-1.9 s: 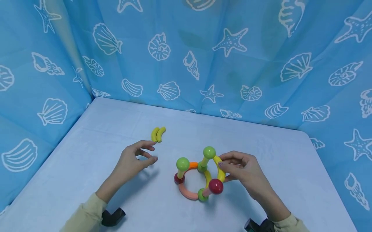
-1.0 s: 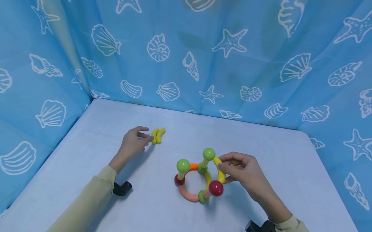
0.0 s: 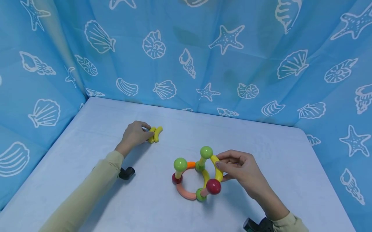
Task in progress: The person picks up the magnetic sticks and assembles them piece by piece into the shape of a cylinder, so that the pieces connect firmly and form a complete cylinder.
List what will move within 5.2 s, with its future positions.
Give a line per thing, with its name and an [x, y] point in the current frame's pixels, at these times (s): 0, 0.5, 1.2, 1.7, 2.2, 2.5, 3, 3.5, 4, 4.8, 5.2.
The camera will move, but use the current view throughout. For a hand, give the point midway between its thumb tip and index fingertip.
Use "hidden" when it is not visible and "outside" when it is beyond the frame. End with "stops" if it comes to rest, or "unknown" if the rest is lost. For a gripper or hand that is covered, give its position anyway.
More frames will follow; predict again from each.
yellow curved magnetic stick: [151, 134] [150, 134] [146, 137] [149, 143] [159, 148] [164, 146] [175, 142] [183, 142] [188, 145] [191, 147] [190, 149]
left hand: [156, 130] [154, 131] [152, 133] [156, 139] [165, 144] [171, 142] [181, 139] [189, 139] [193, 143] [196, 145] [194, 148]

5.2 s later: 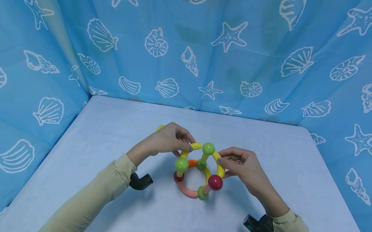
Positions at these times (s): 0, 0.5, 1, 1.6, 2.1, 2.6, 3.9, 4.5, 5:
left hand: [196, 146] [196, 147] [195, 145] [193, 142] [186, 144] [176, 152] [159, 134] [161, 127] [164, 128]

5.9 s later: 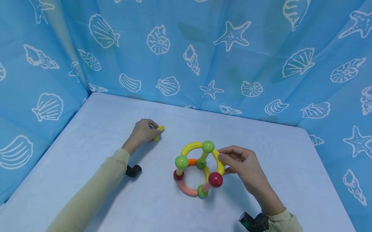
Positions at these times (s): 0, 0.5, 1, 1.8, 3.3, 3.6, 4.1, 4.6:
yellow curved magnetic stick: [191, 146] [191, 146] [191, 146] [192, 146] [203, 145] [207, 145] [211, 150] [214, 155]
yellow curved magnetic stick: [159, 131] [155, 138] [154, 153] [162, 182] [173, 181] [171, 178] [170, 175] [172, 173]
colorful magnetic stick-and-ball frame: [199, 171] [199, 170] [199, 170] [199, 170] [205, 171] [207, 172] [206, 175] [206, 179]
left hand: [163, 129] [161, 135] [162, 149] [170, 176] [180, 172] [178, 169] [178, 166] [180, 163]
right hand: [219, 152] [218, 148] [214, 141] [209, 144] [219, 147] [223, 149] [224, 157] [225, 165]

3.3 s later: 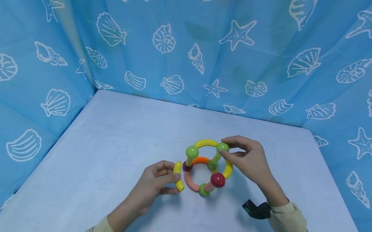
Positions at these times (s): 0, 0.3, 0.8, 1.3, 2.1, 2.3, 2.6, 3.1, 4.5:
yellow curved magnetic stick: [206, 142] [210, 143] [214, 148] [217, 153] [217, 156] [217, 156] [216, 156] [216, 156] hidden
yellow curved magnetic stick: [177, 176] [175, 172] [174, 169] [176, 167] [183, 168] [184, 169] [186, 171] [186, 172] hidden
colorful magnetic stick-and-ball frame: [208, 169] [210, 170] [209, 173] [208, 176] [207, 178] [207, 178] [207, 178] [207, 177] hidden
left hand: [183, 169] [181, 165] [181, 163] [184, 160] [189, 161] [190, 162] [191, 163] [193, 164] unknown
right hand: [222, 145] [226, 147] [227, 155] [228, 163] [227, 167] stops

